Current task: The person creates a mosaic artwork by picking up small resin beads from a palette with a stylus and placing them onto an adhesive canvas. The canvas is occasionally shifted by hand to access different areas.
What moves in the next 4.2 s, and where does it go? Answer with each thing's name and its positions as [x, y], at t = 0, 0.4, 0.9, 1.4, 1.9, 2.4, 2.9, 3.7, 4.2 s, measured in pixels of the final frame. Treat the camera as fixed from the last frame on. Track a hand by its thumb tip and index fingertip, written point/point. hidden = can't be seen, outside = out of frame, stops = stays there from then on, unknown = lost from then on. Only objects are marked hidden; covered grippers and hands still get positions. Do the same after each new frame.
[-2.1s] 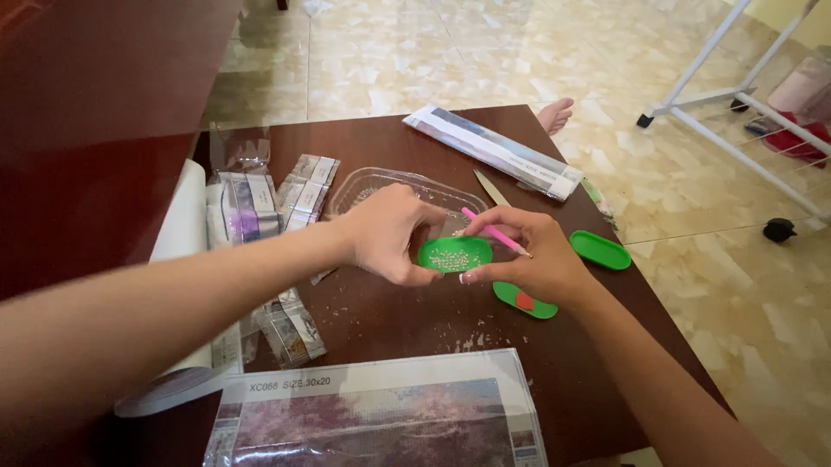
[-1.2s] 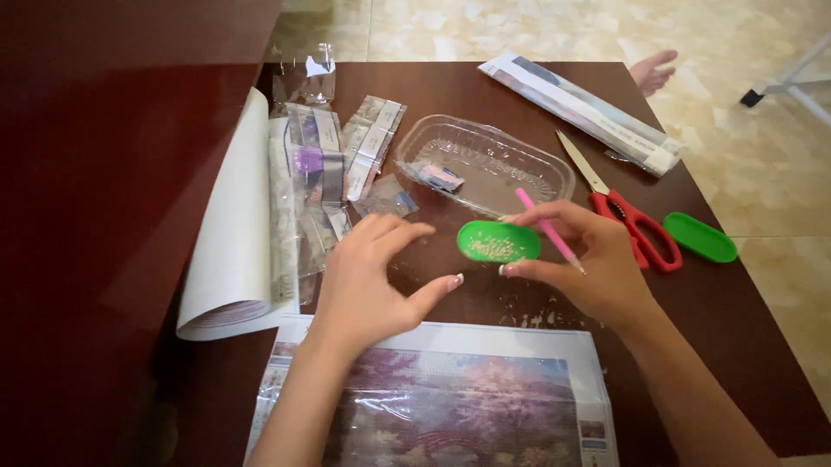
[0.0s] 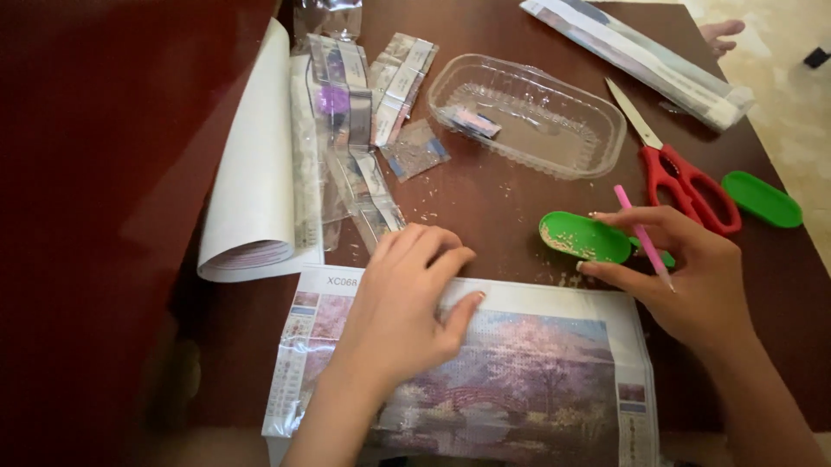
green tray with beads: [584, 237] [583, 242] [586, 237] [596, 238] [601, 242] [602, 239] [639, 199] [514, 224] [505, 227]
pink stylus: [643, 236] [645, 243] [648, 239] [659, 240] [665, 246] [666, 244] [712, 206] [565, 218] [554, 220]
printed adhesive canvas: [461, 383] [466, 384] [465, 385] [470, 386] [462, 391] [466, 388] [464, 346] [464, 298] [460, 291]
left hand: [480, 298]/[473, 263] [488, 311]/[478, 267] [485, 304]/[472, 295] [485, 309]/[480, 287] [482, 350]/[469, 281] [481, 344]/[457, 305] [486, 269]/[473, 262] [467, 211]/[458, 190] [463, 201]/[463, 180]
right hand: [582, 270]/[605, 223] [582, 276]/[605, 229] [582, 270]/[607, 220] [593, 273]/[617, 224] [599, 275]/[625, 231] [599, 276]/[625, 228] [626, 238]/[665, 186] [516, 253]/[528, 213] [508, 254]/[521, 216]

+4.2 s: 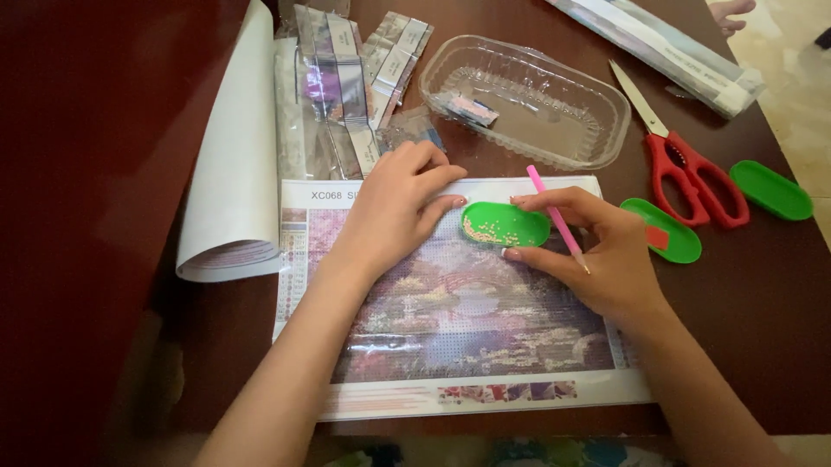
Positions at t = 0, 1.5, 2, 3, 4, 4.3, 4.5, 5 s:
green tray with beads: [505, 224] [505, 227] [542, 181] [516, 209] [485, 243] [479, 249] [478, 252] [479, 257]
pink stylus: [557, 218] [556, 220] [605, 178] [568, 214] [533, 236] [525, 242] [532, 229] [564, 166]
left hand: [461, 196]/[460, 174] [458, 183]/[448, 188] [469, 202]/[449, 211] [465, 229]/[453, 202] [457, 233]/[429, 246] [472, 277]/[451, 234] [472, 281]/[454, 233] [473, 286]/[452, 242]
right hand: [508, 254]/[522, 213] [508, 257]/[523, 214] [540, 222]/[564, 165] [510, 241]/[537, 201] [492, 278]/[497, 230] [488, 285]/[491, 238] [496, 288]/[495, 220] [548, 192]/[561, 131]

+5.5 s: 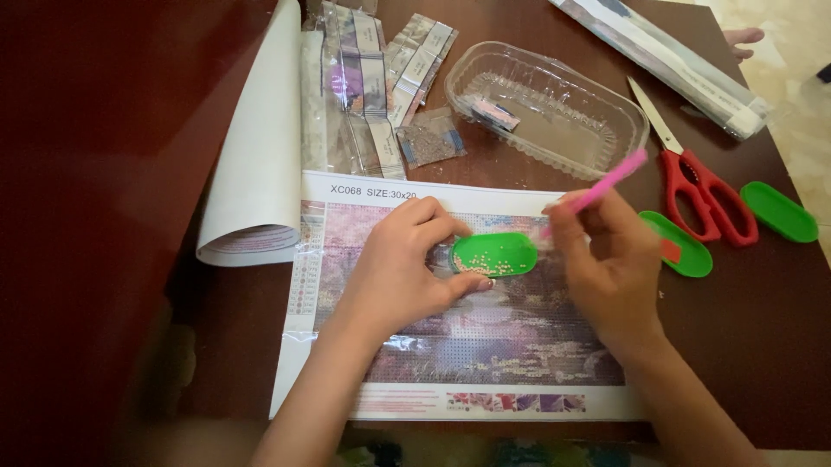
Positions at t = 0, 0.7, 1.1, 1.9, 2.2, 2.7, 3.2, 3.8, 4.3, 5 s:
pink stylus: [595, 192] [561, 224] [615, 206] [621, 210] [616, 212] [610, 213] stops
right hand: [556, 206]/[555, 217] [528, 231]/[532, 227] [573, 205]/[570, 209] [587, 205]/[583, 211] [581, 207]/[577, 211] [575, 210]/[571, 214] stops

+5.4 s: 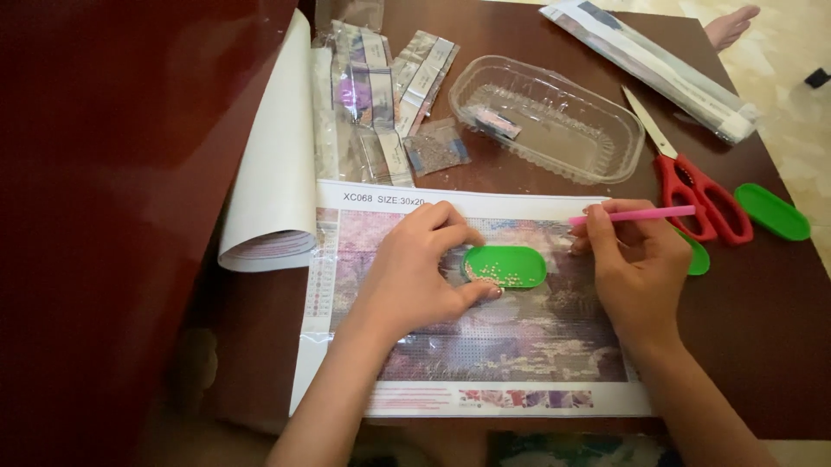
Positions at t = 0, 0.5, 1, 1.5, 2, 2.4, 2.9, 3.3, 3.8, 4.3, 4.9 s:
pink stylus: [627, 215] [581, 252] [593, 244] [615, 198] [606, 200] [614, 196] [606, 201] [606, 201] [609, 199] [605, 201] [615, 252]
right hand: [595, 207]/[590, 211] [547, 252]/[545, 263] [558, 243]/[555, 249] [581, 195]/[579, 203] [575, 198]/[572, 204] [582, 193]/[579, 201] [572, 200]/[572, 207] [574, 200]/[572, 207] [577, 197]/[576, 204] [574, 201]/[573, 207] [585, 229]/[564, 219]

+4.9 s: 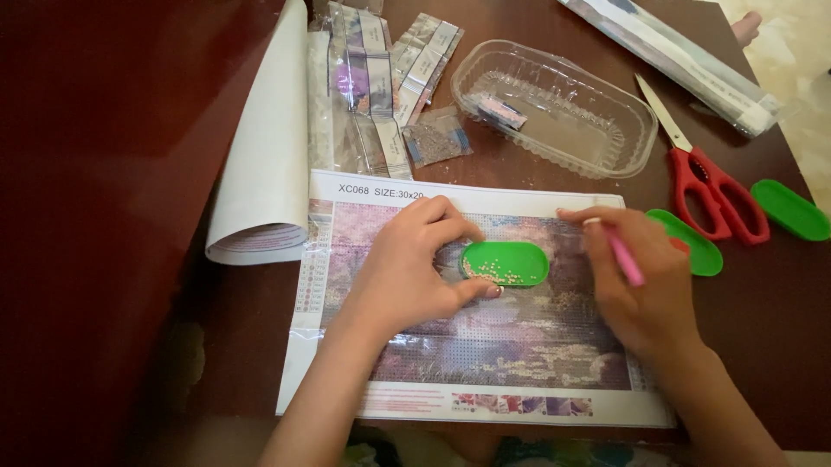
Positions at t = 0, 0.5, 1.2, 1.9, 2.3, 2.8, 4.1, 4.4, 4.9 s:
green tray with beads: [504, 263] [504, 263] [505, 263] [506, 253] [505, 254] [507, 254] [493, 213] [499, 232] [516, 256]
pink stylus: [621, 252] [611, 255] [651, 185] [624, 179] [610, 183] [638, 191] [620, 278] stops
left hand: [499, 295]/[480, 245] [498, 295]/[480, 244] [500, 294]/[482, 243] [499, 283]/[482, 234] [498, 283]/[480, 235] [500, 284]/[483, 234] [492, 241]/[460, 210] [494, 259]/[471, 221] [509, 287]/[486, 248]
right hand: [590, 226]/[569, 216] [587, 229]/[567, 214] [597, 181]/[614, 171] [587, 171]/[569, 192] [575, 175]/[562, 198] [599, 174]/[578, 192] [588, 253]/[573, 266] [591, 256]/[577, 274] [603, 253]/[583, 253]

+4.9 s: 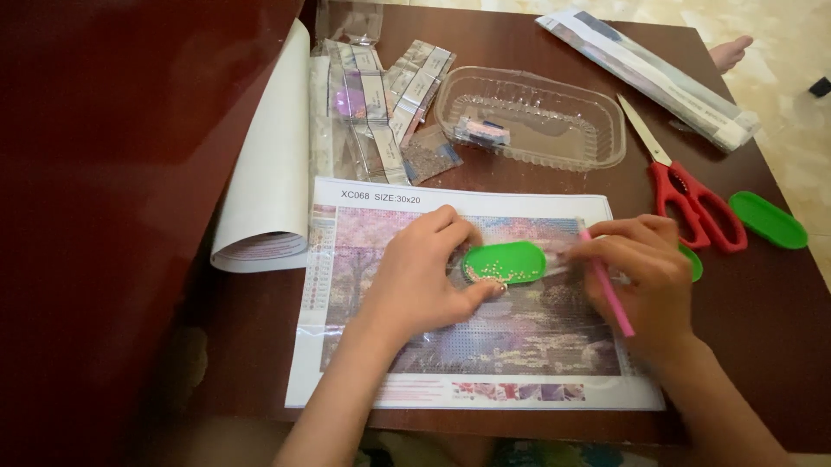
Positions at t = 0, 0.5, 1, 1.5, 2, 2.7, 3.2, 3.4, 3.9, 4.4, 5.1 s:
pink stylus: [605, 280] [662, 243] [576, 261] [570, 263] [604, 205] [578, 207] [572, 208] [582, 204] [575, 207] [572, 210] [579, 257]
right hand: [586, 259]/[567, 258] [642, 237]/[628, 209] [543, 257]/[540, 264] [537, 262]/[540, 265] [569, 200]/[562, 210] [545, 204]/[542, 215] [541, 207]/[540, 216] [549, 203]/[545, 211] [542, 206]/[539, 215] [540, 209]/[539, 220] [551, 235]/[529, 232]

